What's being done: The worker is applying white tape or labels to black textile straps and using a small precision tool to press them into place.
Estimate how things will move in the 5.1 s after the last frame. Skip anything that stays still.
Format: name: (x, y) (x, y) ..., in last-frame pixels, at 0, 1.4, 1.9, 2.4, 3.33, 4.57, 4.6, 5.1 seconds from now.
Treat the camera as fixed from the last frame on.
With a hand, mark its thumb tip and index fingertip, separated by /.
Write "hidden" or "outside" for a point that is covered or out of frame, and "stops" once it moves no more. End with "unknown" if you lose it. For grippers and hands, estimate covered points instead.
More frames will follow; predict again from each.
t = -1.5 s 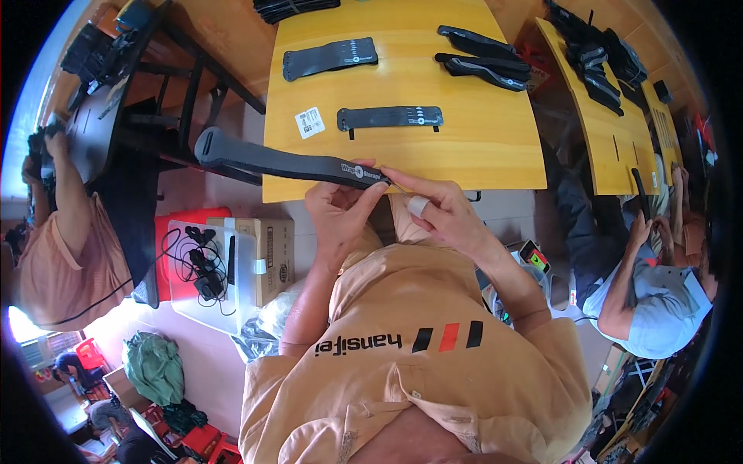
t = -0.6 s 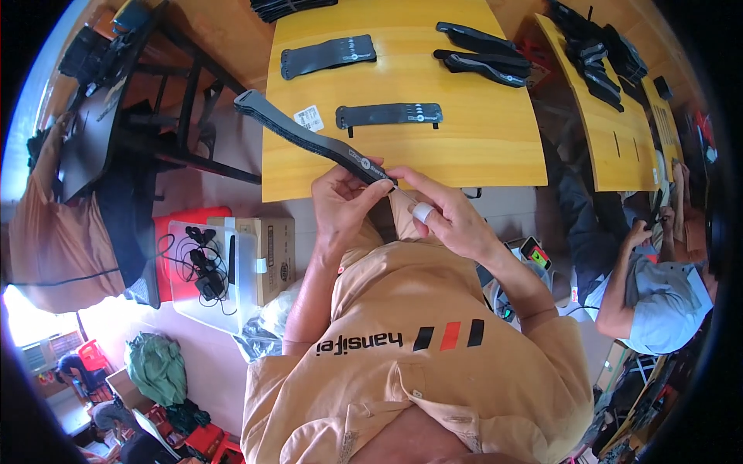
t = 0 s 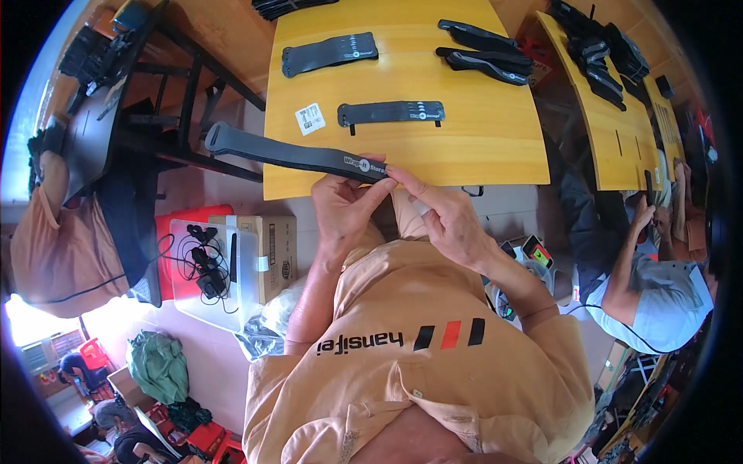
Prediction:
bundle of black straps: (300, 158) (323, 139) (330, 137) (359, 140) (394, 163) (392, 176) (407, 188) (332, 241)
black strap with white logo: hidden hidden hidden hidden hidden (421, 207) (429, 200) (484, 125)
small orange-handled screwdriver: (416, 204) (412, 206) (432, 215) (433, 192) (442, 218) (449, 224) (462, 218) (647, 164)
left hand: (390, 183)/(380, 157) (388, 185)/(383, 167) (385, 190)/(384, 168) (389, 190)/(394, 173) (408, 226)/(421, 195) (403, 228)/(399, 241) (399, 232)/(394, 245) (299, 285)/(298, 287)
right hand: (425, 202)/(397, 167) (425, 207)/(392, 167) (415, 200)/(388, 182) (409, 202)/(413, 198) (422, 207)/(427, 221) (452, 186)/(448, 203) (472, 173)/(458, 184) (665, 147)/(662, 163)

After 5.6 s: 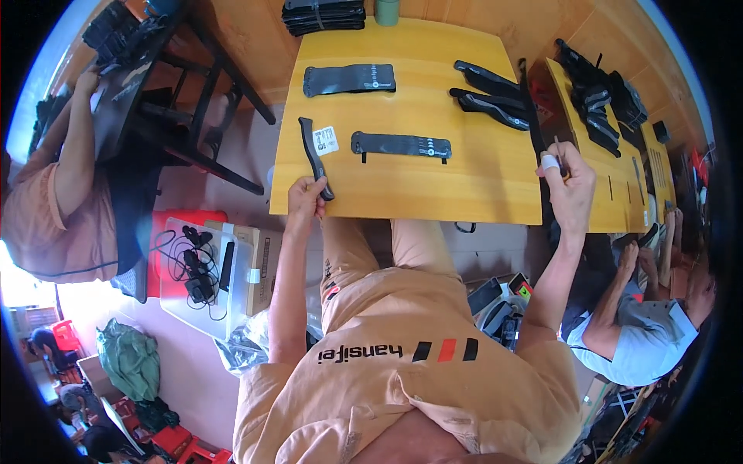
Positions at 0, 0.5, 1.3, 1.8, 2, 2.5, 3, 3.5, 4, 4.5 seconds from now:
black strap with white logo: (532, 116) (504, 146) (402, 192) (405, 164) (406, 157) stops
small orange-handled screwdriver: (562, 166) (535, 189) (474, 206) (478, 177) (475, 171) (470, 164) stops
left hand: (324, 178)/(322, 188) (376, 203)/(374, 195) (375, 180)/(386, 183) (351, 158)/(354, 161) (351, 155)/(353, 155) stops
right hand: (550, 158)/(548, 156) (517, 178)/(518, 173) (454, 207)/(451, 205) (459, 174)/(457, 173) (458, 169)/(455, 167) (451, 162)/(451, 160) stops

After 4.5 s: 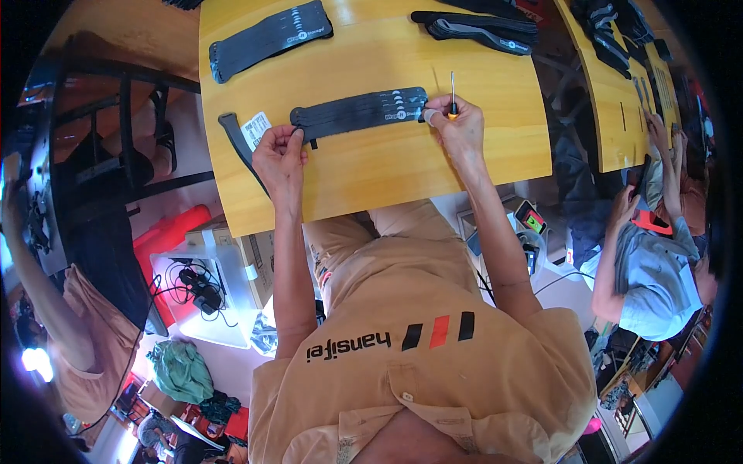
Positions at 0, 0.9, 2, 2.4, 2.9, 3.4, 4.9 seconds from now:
bundle of black straps: (244, 153) (244, 153) (244, 153) (244, 153) (253, 142) (249, 159) (235, 177)
small orange-handled screwdriver: (453, 110) (449, 106) (468, 100) (467, 101) (474, 100) hidden (398, 277)
left hand: (298, 131)/(296, 131) (300, 127)/(293, 131) (405, 135)/(371, 95) (430, 143)/(403, 95) (283, 158)/(241, 157) (273, 197)/(272, 195) (314, 225)/(304, 207)
right hand: (429, 112)/(429, 110) (427, 108)/(428, 107) (469, 107)/(471, 105) (469, 110)/(472, 108) (472, 109)/(474, 105) (445, 134)/(437, 127) (384, 267)/(347, 225)

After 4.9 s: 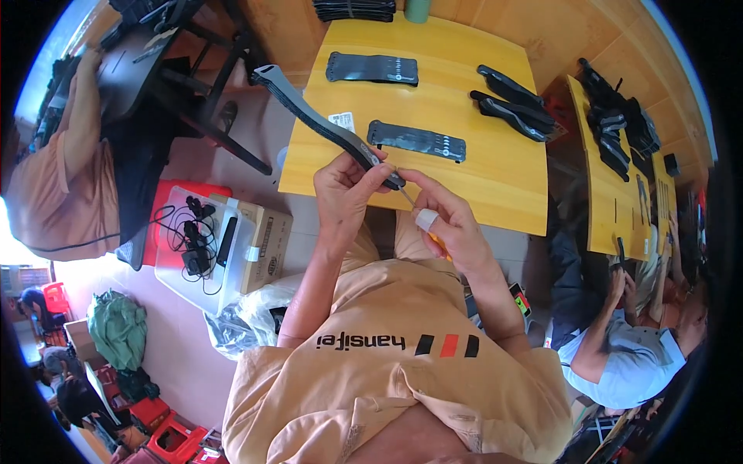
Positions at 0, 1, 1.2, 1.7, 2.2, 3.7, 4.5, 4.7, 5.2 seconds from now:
bundle of black straps: (329, 130) (325, 136) (327, 134) (330, 157) (344, 142) (344, 127) (347, 127) (353, 118) (344, 120)
small orange-handled screwdriver: (427, 230) (435, 232) (436, 231) (436, 226) (431, 205) (423, 202) (433, 215) (434, 215) (441, 219)
left hand: (386, 165)/(382, 155) (398, 175)/(391, 160) (400, 176)/(393, 160) (406, 182)/(400, 161) (411, 180)/(409, 161) (401, 180)/(397, 160) (394, 182)/(392, 160) (397, 186)/(399, 164) (405, 177)/(406, 156)
right hand: (420, 217)/(406, 176) (432, 220)/(413, 178) (431, 219)/(413, 178) (427, 208)/(417, 174) (432, 205)/(424, 165) (426, 203)/(408, 170) (426, 204)/(406, 174) (425, 208)/(404, 178) (424, 197)/(412, 163)

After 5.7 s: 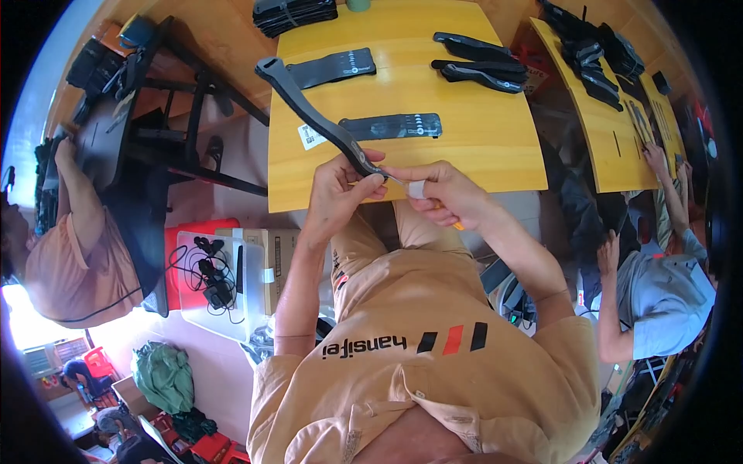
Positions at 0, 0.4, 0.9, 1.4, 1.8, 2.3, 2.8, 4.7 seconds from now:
bundle of black straps: (322, 124) (310, 132) (338, 112) (367, 122) (377, 122) (380, 125) (420, 172) (313, 160)
small orange-handled screwdriver: (432, 204) (406, 193) (411, 193) (437, 214) (419, 200) (429, 183) hidden (544, 139)
left hand: (379, 178)/(380, 158) (375, 163)/(378, 153) (382, 171)/(376, 181) (384, 186)/(380, 204) (393, 181)/(383, 196) (382, 178)/(387, 198) (406, 221)/(408, 236) (317, 178)/(306, 171)
right hand: (418, 194)/(384, 171) (412, 191)/(390, 152) (412, 185)/(390, 161) (425, 207)/(391, 190) (418, 199)/(393, 181) (418, 192)/(400, 159) (415, 232)/(425, 231) (529, 129)/(531, 122)

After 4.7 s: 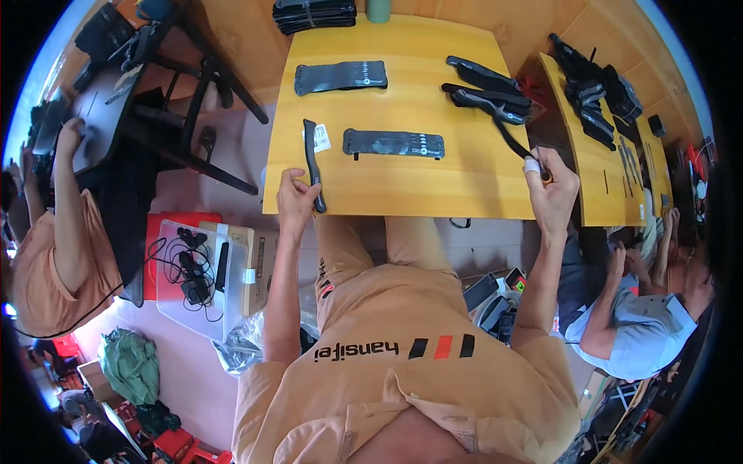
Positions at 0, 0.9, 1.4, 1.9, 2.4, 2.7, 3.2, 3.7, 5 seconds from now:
black strap with white logo: (507, 136) (358, 189) (382, 199) (397, 169) (395, 160) stops
small orange-handled screwdriver: (544, 174) (458, 213) (469, 211) (472, 182) (464, 164) stops
left hand: (315, 184)/(304, 175) (382, 191)/(397, 190) (344, 189)/(356, 188) (342, 165)/(344, 167) (345, 155)/(343, 157) stops
right hand: (532, 163)/(535, 156) (437, 216)/(435, 200) (444, 206)/(448, 204) (451, 175)/(454, 177) (445, 163)/(446, 164) stops

